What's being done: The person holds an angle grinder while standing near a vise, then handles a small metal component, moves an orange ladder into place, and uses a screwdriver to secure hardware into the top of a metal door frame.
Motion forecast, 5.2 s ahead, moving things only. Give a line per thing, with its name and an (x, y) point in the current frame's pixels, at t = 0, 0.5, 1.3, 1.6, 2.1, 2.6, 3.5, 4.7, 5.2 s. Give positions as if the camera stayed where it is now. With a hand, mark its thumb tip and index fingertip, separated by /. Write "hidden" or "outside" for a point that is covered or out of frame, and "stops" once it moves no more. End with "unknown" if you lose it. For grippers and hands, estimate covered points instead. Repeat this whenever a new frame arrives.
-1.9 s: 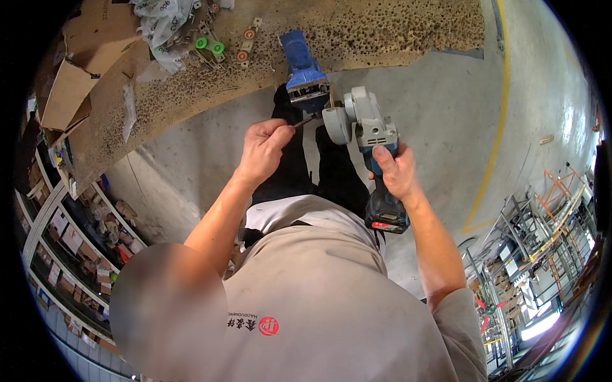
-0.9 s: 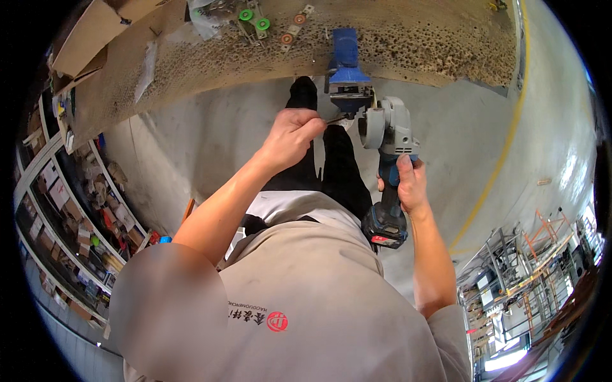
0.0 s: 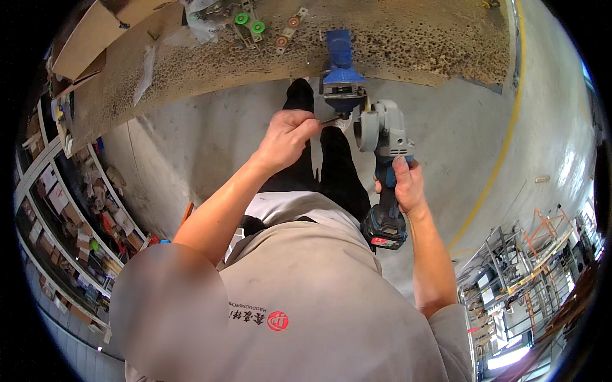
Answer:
cordless angle grinder: (388, 165) (391, 162) (432, 187) (447, 183) (471, 62) (447, 15) stops
left hand: (315, 124)/(310, 136) (315, 125)/(309, 138) (303, 120)/(298, 133) (302, 114)/(298, 129) (316, 117)/(310, 118) (322, 130)/(313, 131) (336, 100)/(331, 89) (341, 87)/(335, 74) (363, 104)/(357, 88)
right hand: (400, 156)/(383, 166) (400, 154)/(384, 162) (460, 177)/(426, 169) (468, 174)/(445, 166) (461, 47)/(467, 38) outside/(456, 7) (305, 112)/(309, 114) (312, 96)/(315, 99) (370, 130)/(368, 112)

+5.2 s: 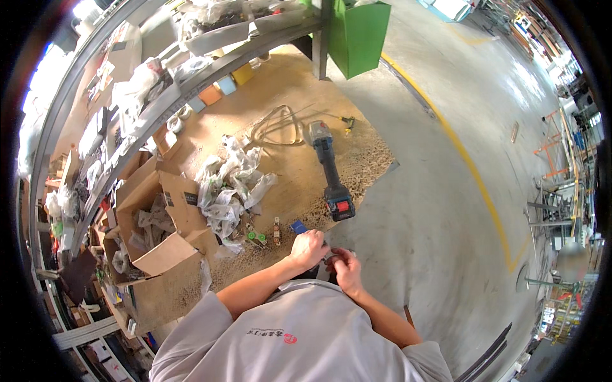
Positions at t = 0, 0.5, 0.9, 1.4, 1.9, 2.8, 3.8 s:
small metal component: hidden (365, 216) (434, 235) (512, 233) (536, 185) (564, 124) (555, 82)
left hand: (327, 246)/(319, 241) (293, 220)/(298, 220) (351, 243)/(354, 246) (463, 239)/(464, 241) (519, 177)/(519, 182) (563, 126)/(563, 124) (554, 79)/(555, 83)
right hand: (339, 255)/(333, 248) (385, 205)/(362, 205) (467, 223)/(433, 208) (513, 236)/(510, 224) (539, 188)/(535, 182) (564, 126)/(565, 124) (556, 82)/(556, 82)

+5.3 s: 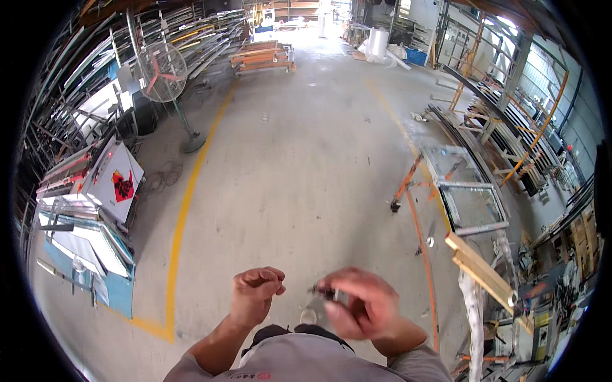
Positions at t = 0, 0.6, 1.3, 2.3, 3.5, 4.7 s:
small metal component: (325, 292) (322, 91) (358, 60) (384, 47) (411, 41) (435, 45)
left hand: (274, 282)/(275, 287) (311, 92)/(322, 102) (356, 61)/(358, 62) (383, 47)/(383, 48) (410, 41)/(411, 41) (434, 45)/(434, 45)
right hand: (324, 302)/(335, 279) (324, 85)/(327, 78) (360, 60)/(360, 58) (385, 47)/(383, 47) (411, 41)/(412, 41) (435, 46)/(435, 45)

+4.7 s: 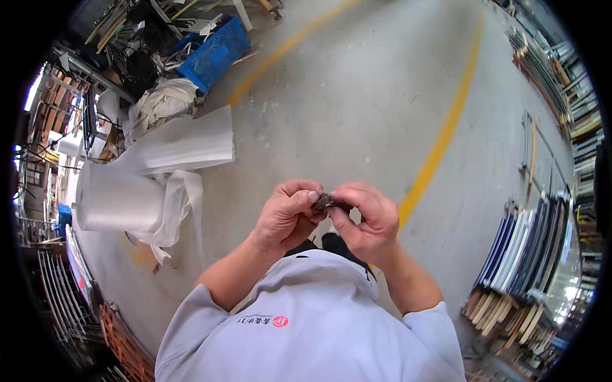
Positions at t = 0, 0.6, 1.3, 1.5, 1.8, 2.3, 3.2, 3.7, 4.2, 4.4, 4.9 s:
small metal component: (324, 202) outside outside outside outside outside outside outside outside outside outside
left hand: (312, 193)/(319, 199) outside outside outside outside outside outside outside outside outside outside
right hand: (332, 210)/(338, 198) outside outside outside outside outside outside outside outside outside outside

